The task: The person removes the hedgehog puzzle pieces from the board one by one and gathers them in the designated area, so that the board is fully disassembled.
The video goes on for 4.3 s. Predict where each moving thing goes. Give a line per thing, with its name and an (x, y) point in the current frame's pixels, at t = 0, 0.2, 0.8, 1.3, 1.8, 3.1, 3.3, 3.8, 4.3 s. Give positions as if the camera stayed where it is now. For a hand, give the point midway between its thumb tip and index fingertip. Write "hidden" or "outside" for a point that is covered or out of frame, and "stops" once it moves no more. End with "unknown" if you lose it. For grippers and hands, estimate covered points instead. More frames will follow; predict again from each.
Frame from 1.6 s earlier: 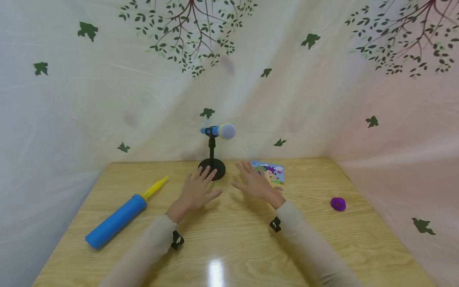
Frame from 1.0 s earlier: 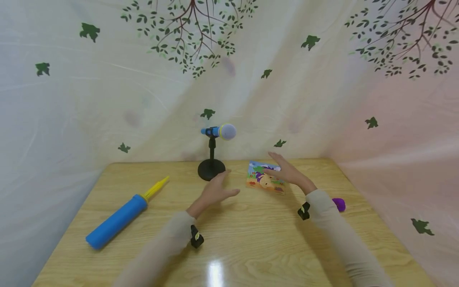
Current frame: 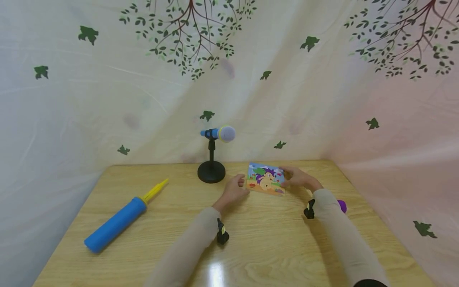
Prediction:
hedgehog puzzle board: (265, 179) (264, 182) (252, 190) (234, 202) (218, 206) (213, 207) stops
blue, purple and pink puzzle piece: (277, 173) (275, 175) (262, 183) (246, 192) (229, 195) (224, 196) stops
green and purple puzzle piece: (266, 171) (264, 174) (251, 182) (234, 192) (217, 195) (212, 196) stops
light blue and green puzzle piece: (256, 171) (254, 173) (240, 182) (222, 192) (205, 196) (201, 197) stops
left hand: (248, 184) (247, 185) (236, 194) (217, 206) (200, 210) stops
right hand: (280, 175) (279, 178) (266, 189) (251, 199) (235, 202) (223, 195) stops

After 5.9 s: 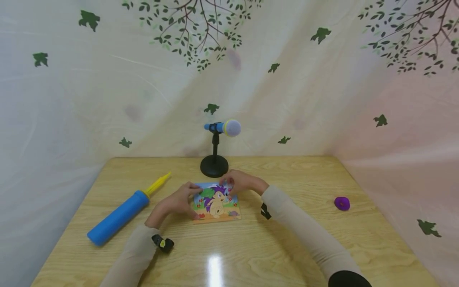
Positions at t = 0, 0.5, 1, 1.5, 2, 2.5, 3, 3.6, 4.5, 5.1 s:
blue, purple and pink puzzle piece: (227, 191) (227, 191) (227, 190) (227, 188) (238, 183) (273, 180) (291, 182) stops
right hand: (224, 192) (224, 192) (224, 192) (225, 188) (238, 182) (271, 178) (292, 180) (295, 182) (273, 179) (226, 189)

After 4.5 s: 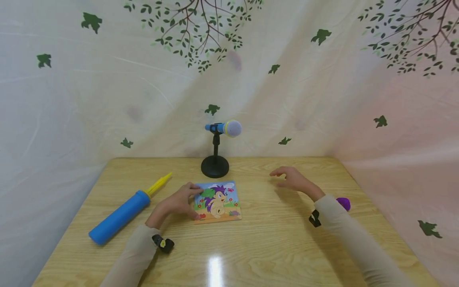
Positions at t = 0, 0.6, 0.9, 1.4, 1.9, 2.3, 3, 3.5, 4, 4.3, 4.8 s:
right hand: (274, 179) (227, 189) (219, 190) (217, 191) (217, 191) (216, 191) (216, 191) (216, 191) (216, 190) (216, 190) (224, 185)

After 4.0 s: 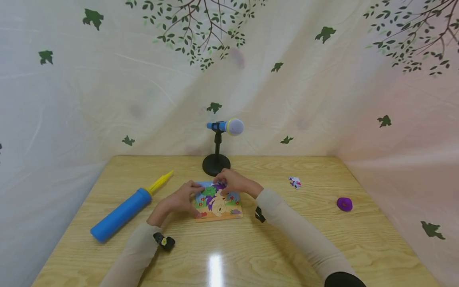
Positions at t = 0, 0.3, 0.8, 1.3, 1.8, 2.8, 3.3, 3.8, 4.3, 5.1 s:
green and purple puzzle piece: (217, 189) (217, 188) (224, 184) (255, 180) (277, 181) stops
right hand: (218, 189) (218, 189) (226, 184) (256, 179) (278, 180) (281, 182) (266, 183) (227, 187) (207, 191) (206, 191)

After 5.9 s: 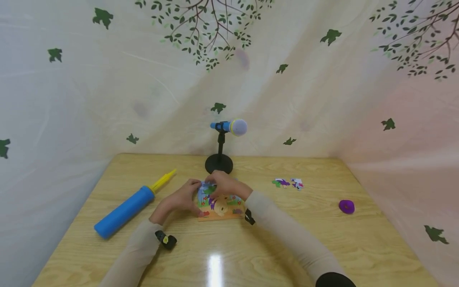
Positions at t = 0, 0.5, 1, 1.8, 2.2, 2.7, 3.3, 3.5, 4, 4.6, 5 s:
light blue and green puzzle piece: (207, 190) (207, 190) (208, 189) (223, 187) (246, 180) (261, 178) stops
right hand: (208, 190) (208, 190) (208, 192) (224, 187) (246, 180) (261, 178) (263, 181) (263, 181) (263, 181) (249, 186) (237, 194)

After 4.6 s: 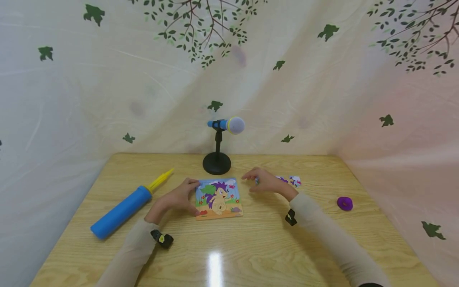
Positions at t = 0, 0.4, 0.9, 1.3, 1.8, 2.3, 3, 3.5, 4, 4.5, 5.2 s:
right hand: (246, 185) (234, 193) (227, 199) stops

